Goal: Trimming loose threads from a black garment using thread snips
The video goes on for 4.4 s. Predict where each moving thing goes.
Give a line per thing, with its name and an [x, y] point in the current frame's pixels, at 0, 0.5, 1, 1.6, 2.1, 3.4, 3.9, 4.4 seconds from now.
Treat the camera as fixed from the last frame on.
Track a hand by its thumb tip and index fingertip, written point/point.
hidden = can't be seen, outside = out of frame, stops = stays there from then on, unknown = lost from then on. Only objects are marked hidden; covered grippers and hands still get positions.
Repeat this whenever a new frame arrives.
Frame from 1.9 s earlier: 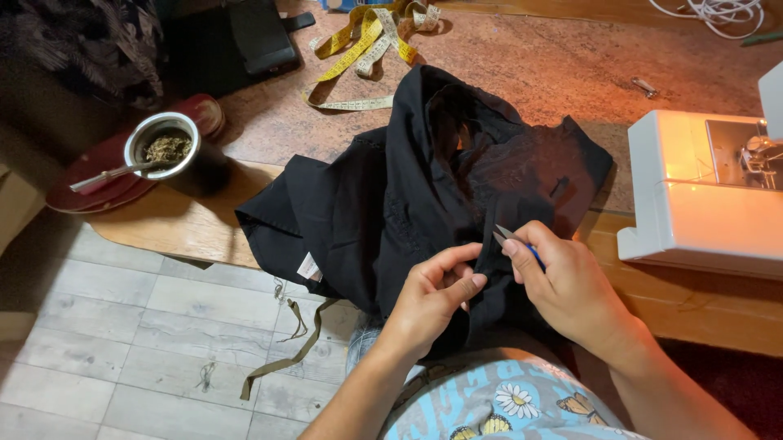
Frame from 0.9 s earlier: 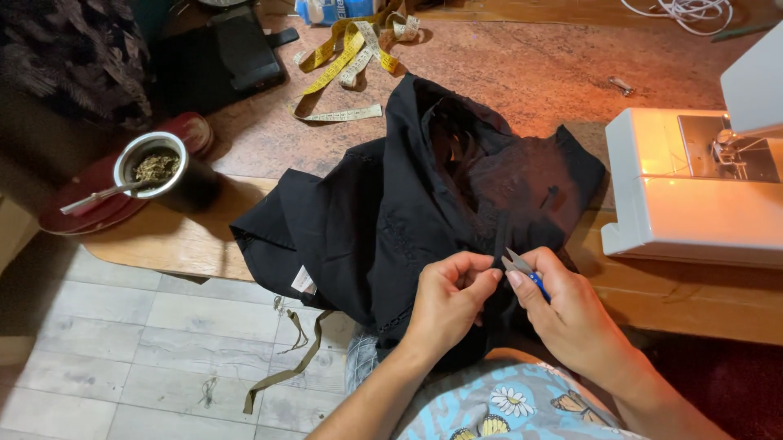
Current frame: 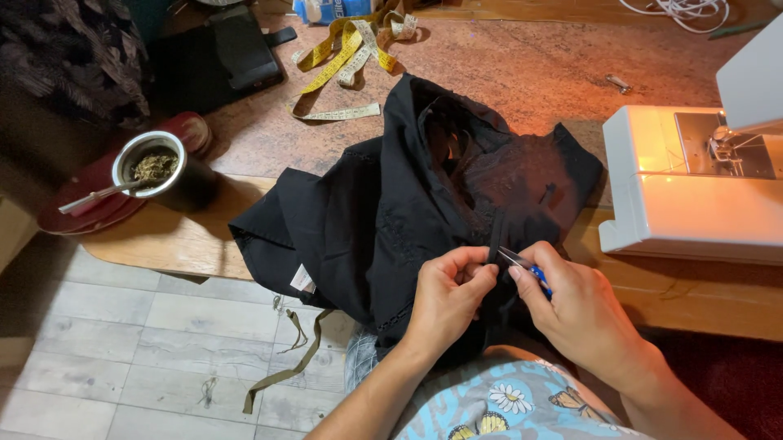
blue-handled thread snips: [527, 268] [528, 267] [528, 264] [522, 261] [528, 258] [528, 255] [553, 250] [492, 214]
left hand: [496, 267]/[499, 259] [497, 269]/[501, 257] [496, 264]/[493, 268] [491, 265]/[494, 260] [491, 266]/[496, 261] [494, 270]/[502, 258] [488, 265]/[494, 238] [452, 293]/[441, 252]
right hand: [516, 274]/[523, 271] [516, 275]/[523, 270] [515, 269]/[523, 272] [512, 260]/[507, 276] [512, 255]/[514, 279] [512, 259]/[518, 274] [526, 259]/[532, 254] [462, 224]/[467, 214]

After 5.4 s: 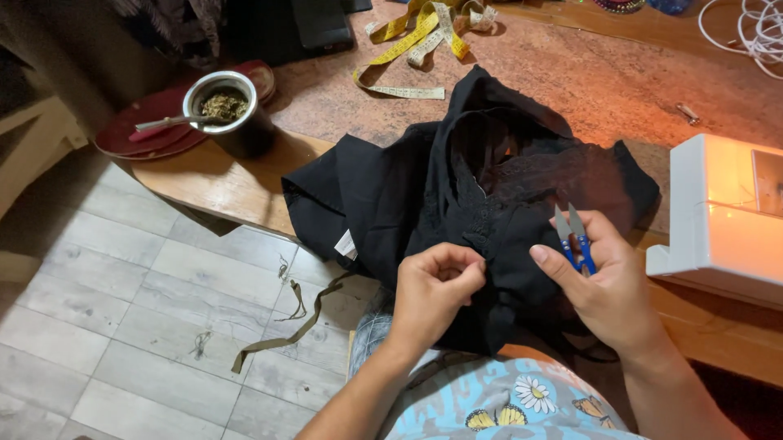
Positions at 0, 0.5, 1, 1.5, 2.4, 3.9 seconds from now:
blue-handled thread snips: [574, 240] [576, 235] [626, 240] [535, 280] stops
left hand: [481, 268]/[484, 268] [476, 269]/[479, 272] [484, 266]/[481, 270] [481, 269]/[480, 271] [488, 257]/[480, 268] [503, 268]/[499, 267]
right hand: [537, 250]/[554, 229] [538, 248]/[553, 224] [598, 245]/[598, 227] [522, 286]/[520, 288] [520, 282]/[527, 293] [524, 280]/[517, 285]

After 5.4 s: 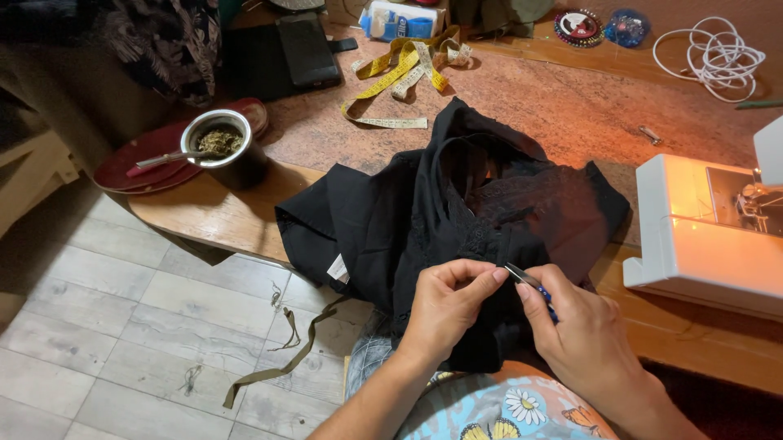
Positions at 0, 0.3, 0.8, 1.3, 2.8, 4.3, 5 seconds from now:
blue-handled thread snips: [536, 287] [537, 287] [539, 288] [530, 282] [549, 287] [522, 264] [516, 318]
left hand: [503, 272]/[503, 278] [503, 275]/[502, 280] [508, 279]/[504, 282] [504, 281]/[503, 283] [500, 284]/[496, 287] [461, 283]/[458, 282] [473, 284]/[471, 283]
right hand: [526, 293]/[527, 282] [525, 293]/[527, 285] [526, 292]/[529, 287] [520, 288]/[515, 299] [533, 291]/[539, 300] [493, 275]/[500, 268] [516, 294]/[498, 324]

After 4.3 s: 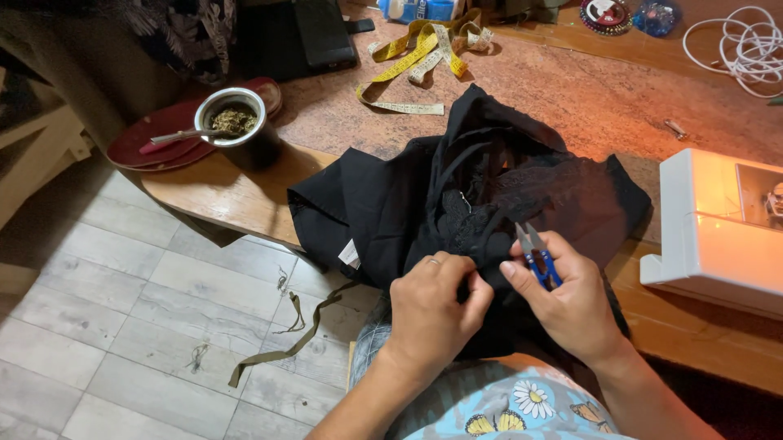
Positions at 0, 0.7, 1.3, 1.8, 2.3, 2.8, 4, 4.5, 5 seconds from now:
blue-handled thread snips: [537, 255] [528, 310] [521, 306] [522, 307] [527, 299] [571, 263] [579, 238] [593, 206] [595, 258]
left hand: [474, 272]/[471, 271] [485, 274]/[483, 273] [483, 277]/[485, 276] [486, 275]/[486, 275] [484, 283]/[483, 281] [469, 268]/[464, 273] [434, 245]/[445, 244] [413, 207]/[418, 204] [526, 332]/[489, 315]
right hand: [506, 266]/[514, 259] [529, 285]/[510, 315] [517, 282]/[512, 314] [516, 281]/[510, 313] [521, 276]/[514, 305] [561, 253]/[543, 258] [540, 257]/[559, 243] [550, 216]/[573, 205] [542, 267]/[554, 256]

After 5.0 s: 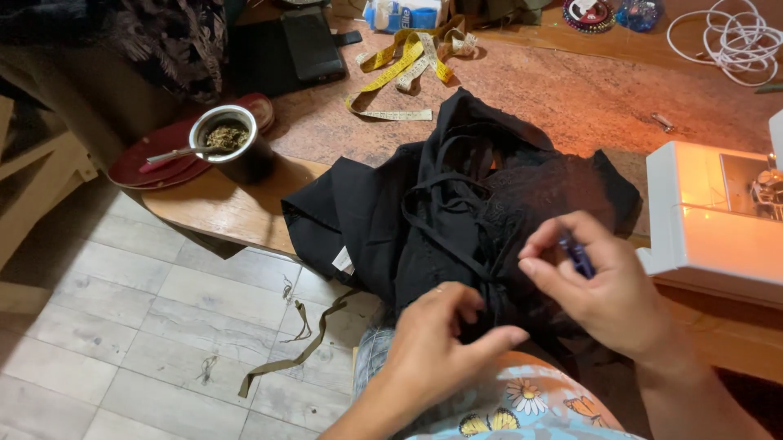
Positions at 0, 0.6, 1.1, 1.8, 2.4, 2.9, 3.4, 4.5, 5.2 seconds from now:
black garment: [465, 229] [448, 223] [448, 221] [450, 224] [447, 227] [452, 228] [452, 230] [465, 226] [450, 228]
blue-handled thread snips: [576, 253] [499, 215] [510, 296] [551, 244] [631, 215] [705, 271] [601, 241] [517, 303] [466, 215]
left hand: [513, 328]/[478, 314] [472, 298]/[471, 273] [473, 299]/[476, 280] [482, 308]/[474, 271] [502, 323]/[503, 283] [526, 316]/[510, 271] [508, 259]/[490, 237] [441, 242]/[417, 247] [399, 285]/[406, 256]
right hand: [526, 264]/[537, 253] [472, 216]/[469, 213] [499, 297]/[502, 299] [526, 254]/[529, 249] [597, 238]/[584, 190] [628, 258]/[651, 233] [564, 245]/[557, 233] [474, 319]/[503, 315] [434, 251]/[411, 218]

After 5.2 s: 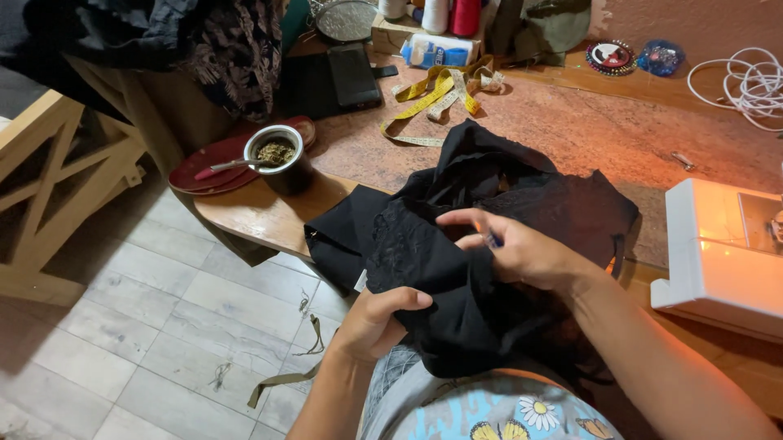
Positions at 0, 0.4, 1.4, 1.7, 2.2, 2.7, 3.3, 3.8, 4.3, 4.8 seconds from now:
blue-handled thread snips: [492, 237] [587, 177] [528, 348] [596, 317] [537, 244] [531, 283] [533, 250] [564, 247] [519, 281] [567, 270]
left hand: [427, 297]/[434, 271] [408, 287]/[404, 273] [452, 223]/[423, 259] [442, 238]/[448, 232] [422, 277]/[399, 236] [452, 257]/[446, 259] [434, 238]/[463, 247] [430, 237]/[460, 245] [438, 234]/[468, 243] [461, 300]/[463, 279]
right hand: [460, 268]/[440, 236] [573, 179]/[562, 170] [496, 368]/[506, 362] [535, 319]/[535, 308] [502, 247]/[501, 246] [481, 284]/[504, 267] [499, 253]/[503, 255] [519, 255]/[515, 255] [476, 291]/[507, 277] [522, 276]/[518, 274]

